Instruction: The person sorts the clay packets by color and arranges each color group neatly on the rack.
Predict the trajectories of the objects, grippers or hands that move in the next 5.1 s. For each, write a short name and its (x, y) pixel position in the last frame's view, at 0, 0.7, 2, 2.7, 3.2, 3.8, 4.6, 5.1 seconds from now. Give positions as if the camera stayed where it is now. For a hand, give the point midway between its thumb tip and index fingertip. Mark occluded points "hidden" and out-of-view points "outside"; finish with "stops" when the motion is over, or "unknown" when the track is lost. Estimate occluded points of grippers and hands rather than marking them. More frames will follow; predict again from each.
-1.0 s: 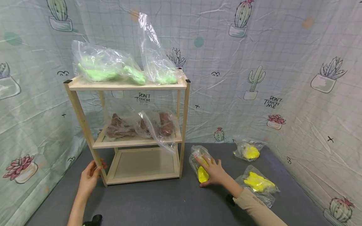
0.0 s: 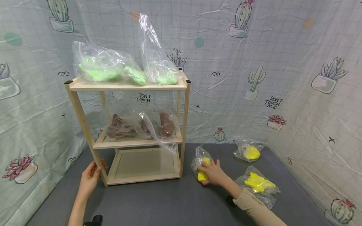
yellow clay in clear plastic bag: (203, 168) (205, 171) (181, 184) (157, 170) (159, 160) (159, 164) (156, 163) (142, 162)
right hand: (198, 177) (200, 181) (178, 202) (161, 185) (159, 172) (159, 174) (154, 180) (136, 177)

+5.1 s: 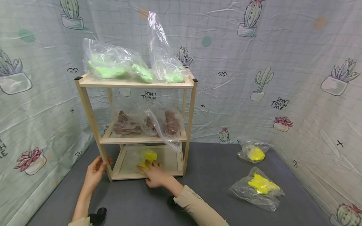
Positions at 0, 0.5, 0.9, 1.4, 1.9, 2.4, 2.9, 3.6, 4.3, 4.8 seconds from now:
yellow clay in clear plastic bag: (147, 159) (137, 159) stops
right hand: (140, 174) (131, 173) (135, 173) (159, 181) (194, 184) (239, 180) (257, 181) (253, 185) (250, 187) (250, 187)

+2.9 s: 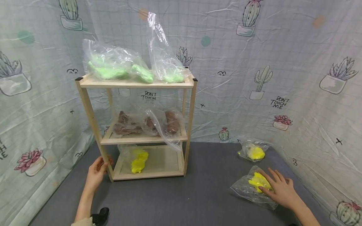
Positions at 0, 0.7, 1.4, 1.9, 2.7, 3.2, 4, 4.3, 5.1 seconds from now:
yellow clay in clear plastic bag: (259, 184) (256, 185) (255, 186) (255, 185) (243, 185) (226, 184) (199, 188) (185, 186) (159, 166)
right hand: (258, 180) (254, 184) (251, 186) (251, 186) (239, 185) (221, 183) (193, 188) (181, 189) (157, 168)

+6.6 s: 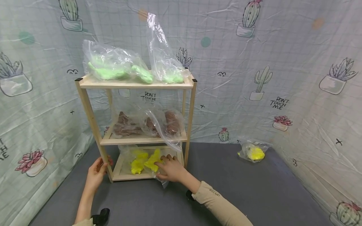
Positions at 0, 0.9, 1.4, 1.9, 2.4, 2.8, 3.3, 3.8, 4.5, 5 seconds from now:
right hand: (154, 170) (160, 167) (160, 165) (176, 173) (215, 169) (241, 160) (254, 151) (254, 149) (249, 154) (249, 158)

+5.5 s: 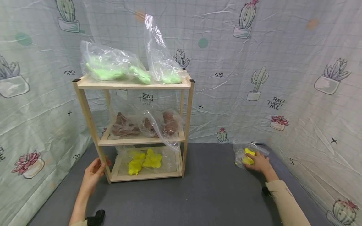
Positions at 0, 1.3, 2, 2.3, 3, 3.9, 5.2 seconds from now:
yellow clay in clear plastic bag: (249, 156) (229, 171) (207, 179) (193, 180) (165, 167) (166, 153) (172, 155)
right hand: (245, 161) (229, 181) (209, 192) (195, 194) (167, 176) (166, 158) (161, 169)

